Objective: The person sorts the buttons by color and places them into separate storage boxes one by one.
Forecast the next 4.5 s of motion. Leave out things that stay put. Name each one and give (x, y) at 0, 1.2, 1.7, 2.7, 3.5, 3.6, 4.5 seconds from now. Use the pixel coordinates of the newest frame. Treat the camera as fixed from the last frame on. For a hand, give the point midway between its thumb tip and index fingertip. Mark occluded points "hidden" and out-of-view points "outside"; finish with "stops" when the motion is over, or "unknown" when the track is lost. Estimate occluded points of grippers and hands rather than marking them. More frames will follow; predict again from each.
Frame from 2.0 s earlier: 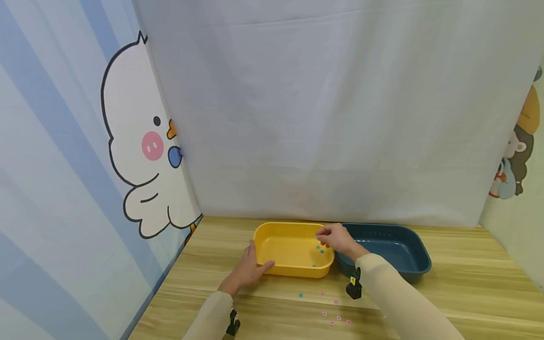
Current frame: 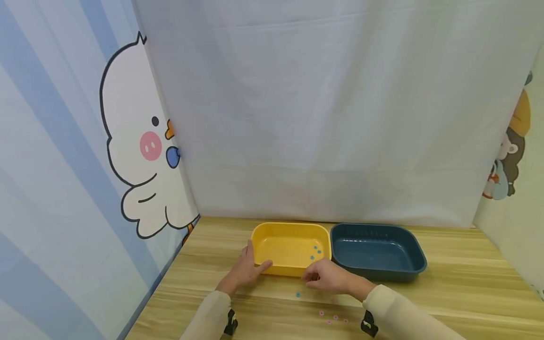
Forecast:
small blue button: (298, 295) (298, 295) (299, 298) (299, 301) (300, 289) (300, 285) (316, 245)
right hand: (299, 277) (291, 290) (294, 292) (296, 295) (294, 283) (295, 280) (309, 239)

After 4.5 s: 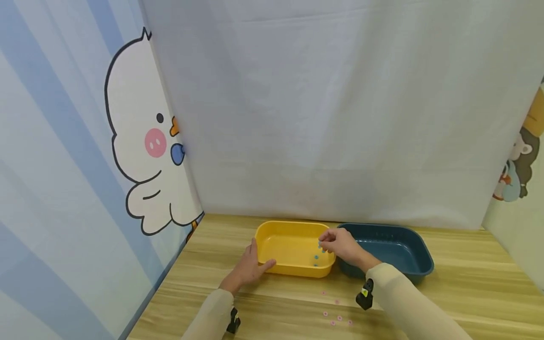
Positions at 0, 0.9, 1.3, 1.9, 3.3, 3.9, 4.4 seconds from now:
right hand: (314, 238) (312, 235) (311, 235) (311, 233) (373, 239) (403, 244) (406, 247)

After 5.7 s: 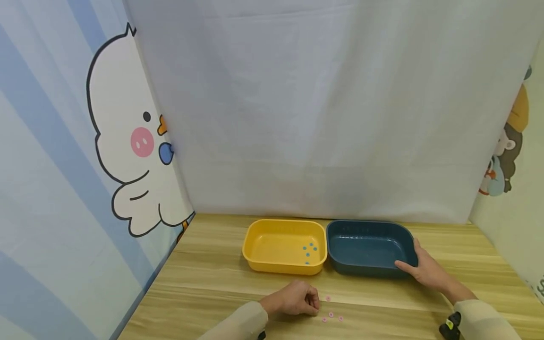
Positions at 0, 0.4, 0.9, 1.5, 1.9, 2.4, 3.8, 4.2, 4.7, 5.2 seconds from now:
small pink button: (317, 311) (321, 299) (331, 267) (338, 249) (338, 245) (336, 244) (336, 249) stops
left hand: (311, 303) (315, 290) (326, 262) (331, 243) (331, 239) (329, 239) (329, 238) (328, 244) (320, 269) (310, 286)

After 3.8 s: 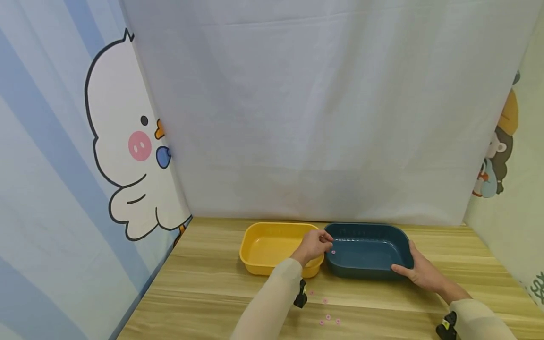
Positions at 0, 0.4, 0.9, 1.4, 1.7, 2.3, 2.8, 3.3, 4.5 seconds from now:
small pink button: (312, 293) (312, 293) (312, 293) (312, 294) (312, 295) (313, 297) (313, 300) (314, 301) (330, 281)
left hand: (326, 240) (325, 246) (317, 271) (308, 288) (304, 292) (308, 293) (309, 296) (308, 296) (324, 275)

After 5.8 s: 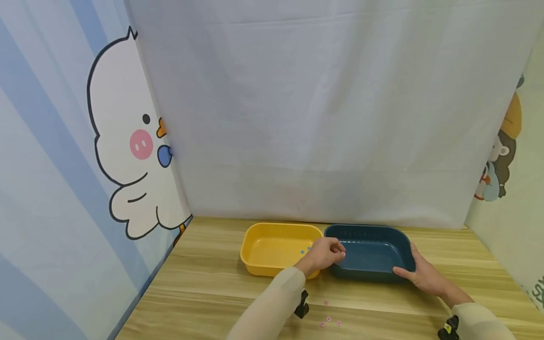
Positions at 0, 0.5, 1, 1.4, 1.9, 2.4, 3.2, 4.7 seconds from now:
left hand: (338, 249) (337, 245) (336, 243) (336, 242) (335, 242) (337, 259) (322, 292) (319, 296)

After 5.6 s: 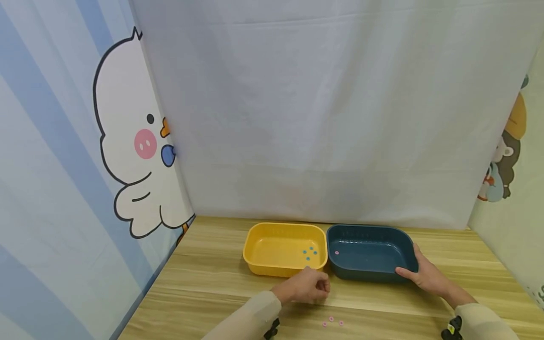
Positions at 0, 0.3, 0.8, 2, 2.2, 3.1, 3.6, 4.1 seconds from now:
small pink button: (327, 296) (329, 291) (339, 281) (345, 251) (345, 251) (346, 249) (345, 249) (341, 260)
left hand: (321, 287) (323, 283) (332, 274) (339, 247) stops

